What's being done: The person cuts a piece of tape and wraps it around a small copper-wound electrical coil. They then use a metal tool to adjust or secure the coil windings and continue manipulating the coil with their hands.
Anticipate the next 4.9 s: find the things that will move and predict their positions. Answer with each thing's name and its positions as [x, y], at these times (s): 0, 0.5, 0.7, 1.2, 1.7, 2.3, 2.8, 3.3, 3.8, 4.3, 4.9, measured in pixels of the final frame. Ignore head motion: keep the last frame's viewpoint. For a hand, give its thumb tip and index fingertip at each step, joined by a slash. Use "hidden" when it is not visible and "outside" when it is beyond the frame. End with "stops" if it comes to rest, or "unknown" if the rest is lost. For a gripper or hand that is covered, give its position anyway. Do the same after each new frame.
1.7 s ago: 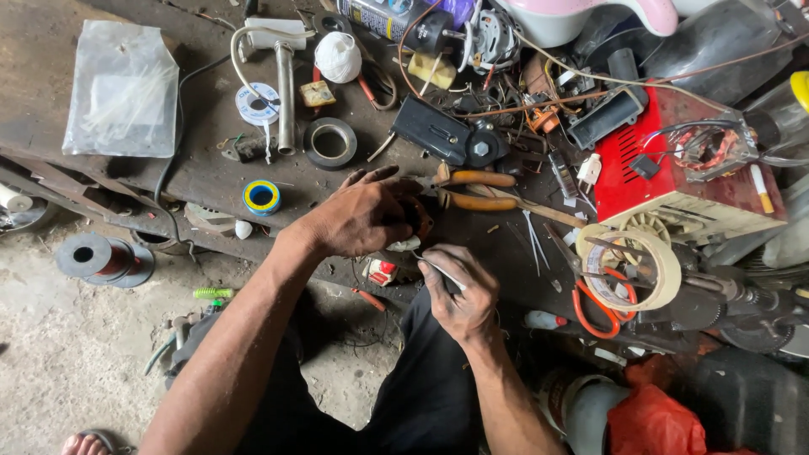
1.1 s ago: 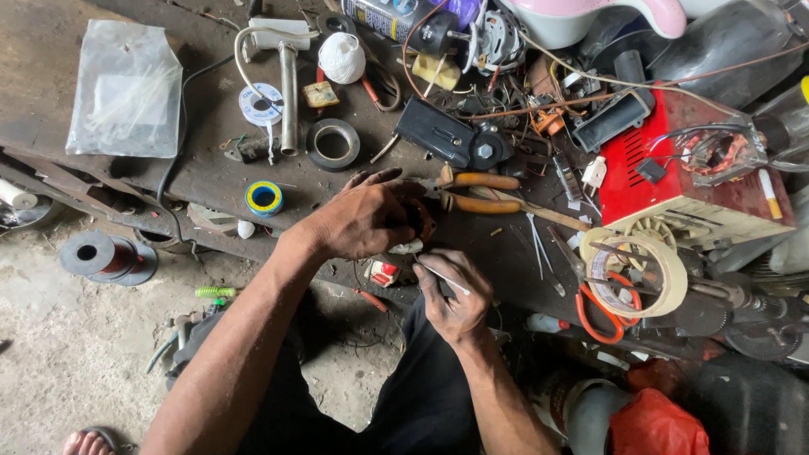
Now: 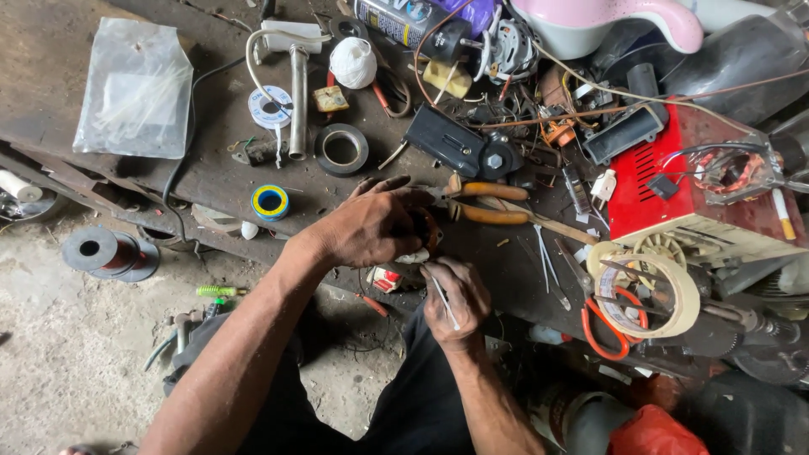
left hand: [430, 247]/[421, 253] [428, 249]/[418, 254] [430, 249]/[420, 254] [432, 247]/[424, 250] [432, 247]/[425, 247] [431, 250]/[426, 253] [432, 247]/[426, 250] [436, 245]/[429, 249] [432, 246]/[427, 248] [426, 247]/[426, 246] [420, 234]/[424, 228]

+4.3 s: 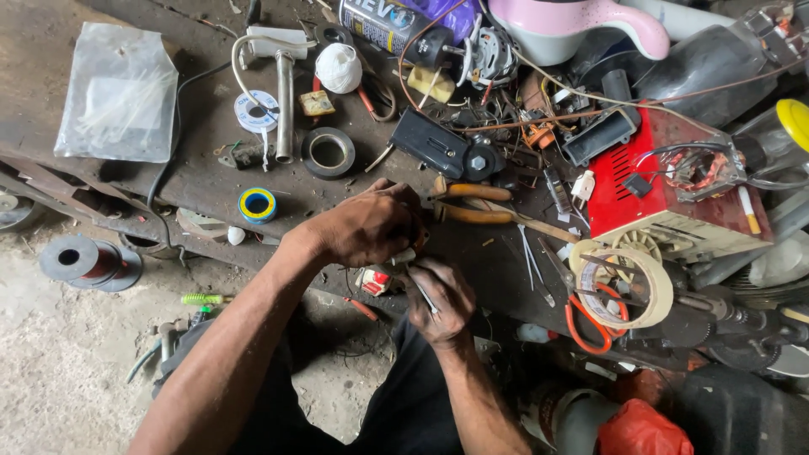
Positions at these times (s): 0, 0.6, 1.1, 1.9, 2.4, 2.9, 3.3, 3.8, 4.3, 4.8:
white cable tie: [422, 289] [420, 285] [413, 269] [404, 247] [406, 255] [409, 264] [405, 268] [399, 272] [393, 277] [413, 267]
left hand: [412, 246]/[413, 246] [406, 234]/[410, 229] [409, 239]/[405, 231] [396, 247]/[397, 235] [407, 255]/[408, 250] [404, 256]/[392, 261] [397, 253]/[383, 259] [400, 254]/[392, 265] [414, 265]/[420, 260] [408, 246]/[419, 246]
right hand: [401, 269]/[406, 273] [403, 271]/[409, 271] [404, 278]/[411, 268] [410, 270]/[423, 269] [407, 266]/[412, 267] [411, 269]/[419, 267] [409, 264]/[419, 262] [410, 263]/[420, 261] [408, 263]/[412, 264] [424, 270]/[426, 260]

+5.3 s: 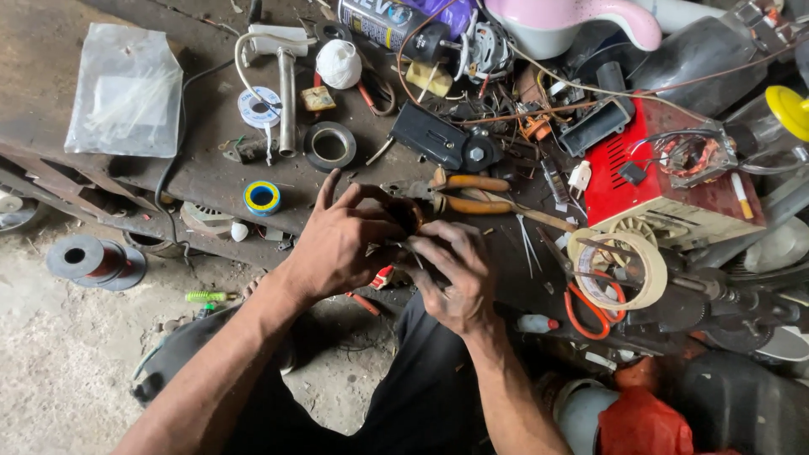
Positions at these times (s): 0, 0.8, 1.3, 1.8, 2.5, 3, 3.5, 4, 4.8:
orange-handled scissors: [574, 278] [574, 278] [574, 278] [574, 278] [570, 282] [571, 291] [571, 360] [533, 357] [515, 359]
left hand: [401, 256]/[403, 241] [400, 256]/[406, 240] [396, 256]/[404, 242] [392, 258]/[402, 247] [413, 252]/[398, 242] [392, 253]/[390, 246] [418, 248]/[402, 252] [424, 249]/[409, 248] [431, 228]/[417, 227]
right hand: [412, 254]/[413, 244] [412, 262]/[410, 264] [414, 255]/[415, 255] [407, 219]/[410, 222] [576, 279]/[597, 269] [576, 299]/[595, 284] [570, 385]/[571, 361] [531, 380]/[535, 357] [513, 380]/[518, 359]

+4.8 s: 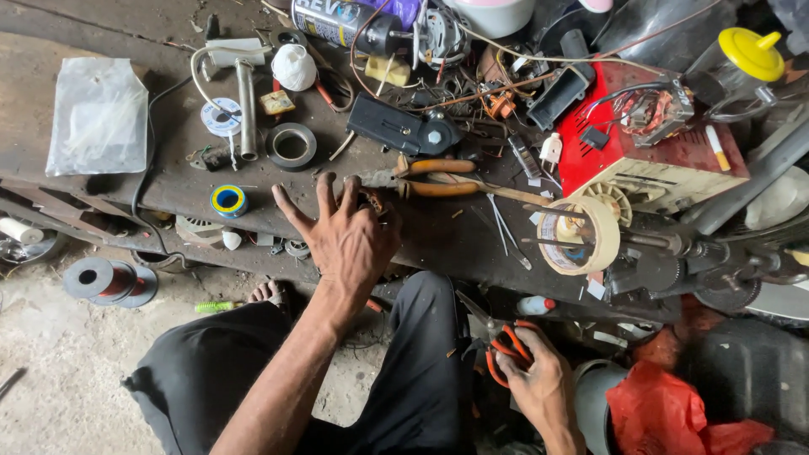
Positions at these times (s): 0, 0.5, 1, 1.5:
copper-wound motor coil: [373, 211] [353, 216] stops
orange-handled scissors: [497, 334] [467, 327] [405, 264] [418, 257]
left hand: [390, 209]/[380, 211] [161, 273]/[169, 248] [125, 261]/[160, 256] [151, 256]/[177, 255]
right hand: [501, 357]/[504, 335] [450, 343]/[478, 326] [424, 288]/[439, 259] [437, 273]/[452, 259]

